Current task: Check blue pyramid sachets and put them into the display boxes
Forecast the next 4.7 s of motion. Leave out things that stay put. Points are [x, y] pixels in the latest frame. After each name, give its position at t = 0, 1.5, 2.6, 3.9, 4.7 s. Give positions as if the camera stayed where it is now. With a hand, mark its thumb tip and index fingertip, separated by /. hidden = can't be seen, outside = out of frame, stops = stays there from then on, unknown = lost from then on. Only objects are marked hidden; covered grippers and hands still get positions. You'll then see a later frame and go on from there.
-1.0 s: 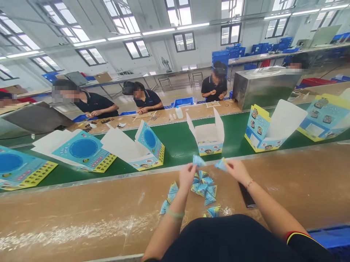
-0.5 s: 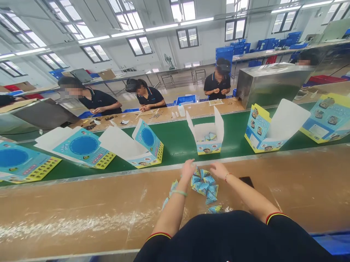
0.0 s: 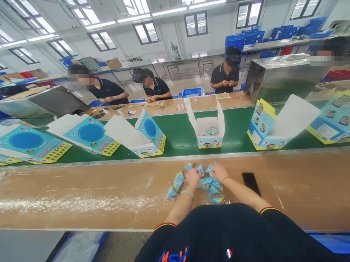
blue pyramid sachet: [189, 167] [199, 164] hidden [205, 135] hidden
blue pyramid sachet: [209, 169] [255, 166] [247, 166] [219, 139] hidden
bunch of blue pyramid sachets: [211, 186] [211, 186] [211, 186] [211, 186] [199, 194]
left hand: [200, 172]/[200, 173] [198, 165]/[195, 167] unknown
right hand: [212, 171]/[212, 172] [277, 167]/[269, 161] [259, 169]/[255, 171] [220, 145]/[223, 142] [206, 188]/[203, 183]

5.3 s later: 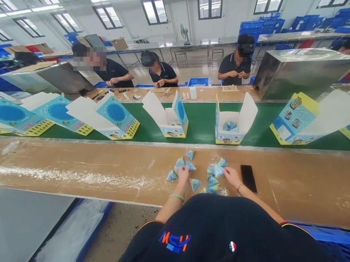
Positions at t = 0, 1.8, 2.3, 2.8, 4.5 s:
blue pyramid sachet: [190, 166] hidden hidden hidden [276, 127]
blue pyramid sachet: [218, 170] [266, 162] [274, 159] [268, 163] [284, 121]
right hand: [222, 170]/[223, 175] [281, 164]/[275, 171] [291, 168]/[280, 170] [285, 166]/[275, 167] [283, 124]/[281, 122]

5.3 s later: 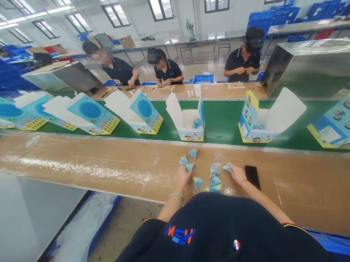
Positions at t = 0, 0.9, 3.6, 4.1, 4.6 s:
blue pyramid sachet: [189, 167] [202, 169] hidden [146, 140] [174, 151]
blue pyramid sachet: [226, 168] [234, 160] [271, 172] [232, 160] [229, 161]
left hand: [190, 171]/[185, 164] [204, 170]/[199, 169] unknown
right hand: [230, 169]/[227, 167] [237, 164]/[236, 165] [274, 184]/[270, 187] [240, 169]/[239, 172] [244, 170]/[241, 172]

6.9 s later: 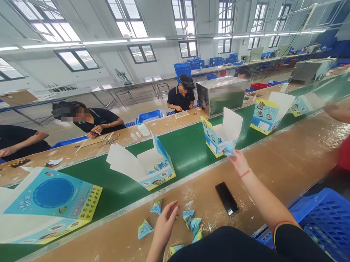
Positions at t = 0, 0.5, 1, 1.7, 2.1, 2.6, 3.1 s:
blue pyramid sachet: [157, 207] [157, 207] [166, 203] [190, 212] [176, 201] [176, 204] [178, 199]
blue pyramid sachet: hidden hidden [199, 218] [205, 214] [200, 220] [223, 167] [225, 173]
bunch of blue pyramid sachets: [192, 227] [192, 227] [192, 227] [195, 230] [195, 221] stops
left hand: [178, 206]/[179, 201] [137, 228]/[135, 227] [168, 204]/[164, 199] [185, 208]/[185, 215] [173, 204]/[173, 209] [173, 208]/[174, 215] [183, 204]/[183, 204]
right hand: [229, 148]/[233, 152] [205, 182]/[205, 180] [206, 240]/[197, 224] [203, 231]/[205, 223] [203, 214]/[204, 214] [229, 172]/[226, 175] [235, 179]/[232, 180]

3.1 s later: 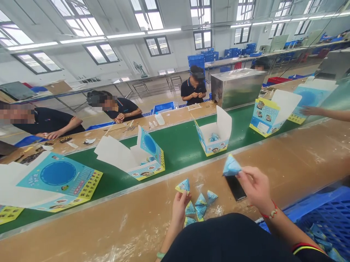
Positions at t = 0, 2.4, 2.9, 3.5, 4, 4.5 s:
blue pyramid sachet: [183, 187] hidden hidden [141, 215] [120, 201] [155, 192]
blue pyramid sachet: [231, 166] [226, 180] [227, 185] [203, 195] [207, 186] [209, 187]
right hand: [240, 174]/[237, 174] [237, 180]/[238, 186] [236, 182]/[237, 188] [218, 196]/[216, 200] [216, 189]/[215, 195] [220, 188]/[218, 193]

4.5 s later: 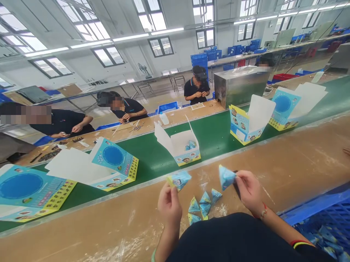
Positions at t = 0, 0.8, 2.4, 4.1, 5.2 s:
blue pyramid sachet: [179, 179] [194, 179] [247, 168] hidden hidden
blue pyramid sachet: [226, 177] [219, 194] [254, 165] hidden hidden
bunch of blue pyramid sachets: [201, 207] [201, 207] [209, 199] [194, 184] hidden
left hand: [168, 190]/[170, 191] [192, 186]/[193, 191] [202, 208]/[198, 198] [193, 196]/[192, 192] unknown
right hand: [237, 178]/[234, 182] [227, 187]/[228, 191] [252, 164]/[257, 169] [200, 195]/[197, 190] unknown

